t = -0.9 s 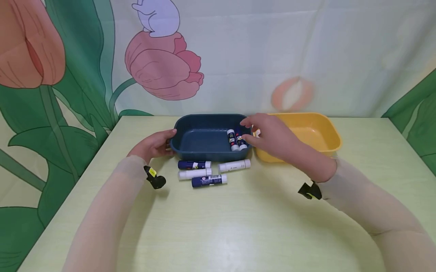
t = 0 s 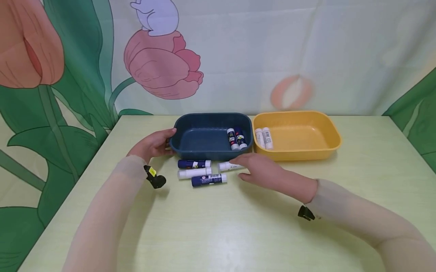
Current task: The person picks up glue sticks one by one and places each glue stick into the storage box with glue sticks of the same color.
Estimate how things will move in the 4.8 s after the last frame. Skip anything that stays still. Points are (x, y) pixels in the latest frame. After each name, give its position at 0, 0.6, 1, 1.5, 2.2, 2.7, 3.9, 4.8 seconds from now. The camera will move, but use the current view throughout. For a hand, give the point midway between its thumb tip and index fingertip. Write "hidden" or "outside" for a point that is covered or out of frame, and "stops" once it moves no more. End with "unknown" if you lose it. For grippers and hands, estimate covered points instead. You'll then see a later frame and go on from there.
white glue stick: (232, 166) (232, 166) (228, 166) (228, 167) (239, 168) (254, 164) (285, 113) (280, 122)
right hand: (228, 166) (227, 164) (226, 164) (226, 164) (236, 166) (248, 163) (272, 115) (266, 123)

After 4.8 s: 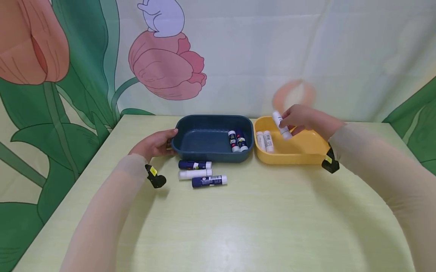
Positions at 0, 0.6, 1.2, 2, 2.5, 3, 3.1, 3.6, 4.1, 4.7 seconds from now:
white glue stick: (282, 125) (277, 137) (277, 141) stops
right hand: (267, 126) (263, 138) (263, 143) (266, 124) (245, 136) (211, 176) (208, 177) stops

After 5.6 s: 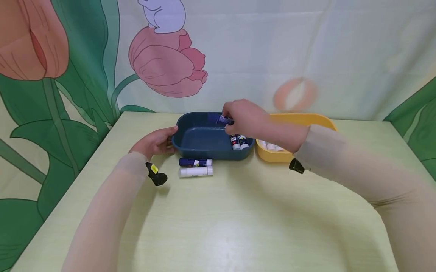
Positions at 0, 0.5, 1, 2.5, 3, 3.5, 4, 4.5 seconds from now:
dark blue glue stick: (221, 119) (224, 93) (221, 102) hidden hidden (227, 138) stops
right hand: (221, 125) (221, 99) (214, 105) unknown

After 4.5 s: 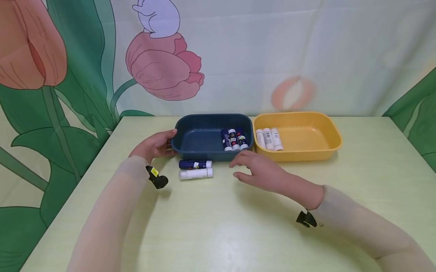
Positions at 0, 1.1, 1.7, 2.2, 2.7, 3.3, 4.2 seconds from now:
white glue stick: (196, 173) (187, 174) (186, 175) (187, 174) (212, 177) (252, 172) (295, 117)
right hand: (225, 168) (186, 170) (188, 169) (191, 169) (211, 173) (243, 170) (277, 119)

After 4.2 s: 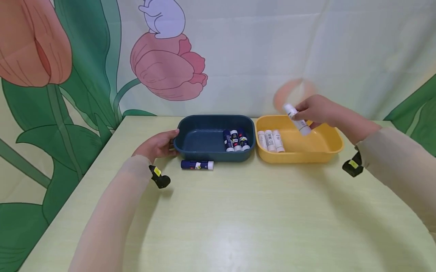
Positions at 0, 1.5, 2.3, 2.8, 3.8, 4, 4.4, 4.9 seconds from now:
white glue stick: (297, 119) hidden (286, 140) stops

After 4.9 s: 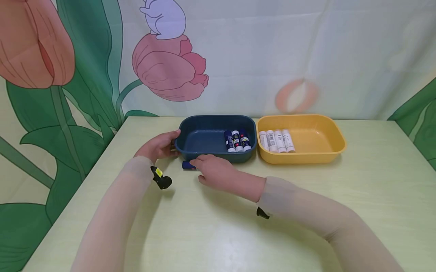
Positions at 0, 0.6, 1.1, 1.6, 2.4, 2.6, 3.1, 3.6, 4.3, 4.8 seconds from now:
dark blue glue stick: (189, 165) (188, 165) (187, 165) (188, 166) (203, 167) (210, 163) (218, 125) (214, 111) (217, 127) (219, 140)
right hand: (193, 166) (192, 164) (194, 164) (195, 164) (204, 165) (207, 161) (214, 127) (208, 112) (210, 130) (210, 137)

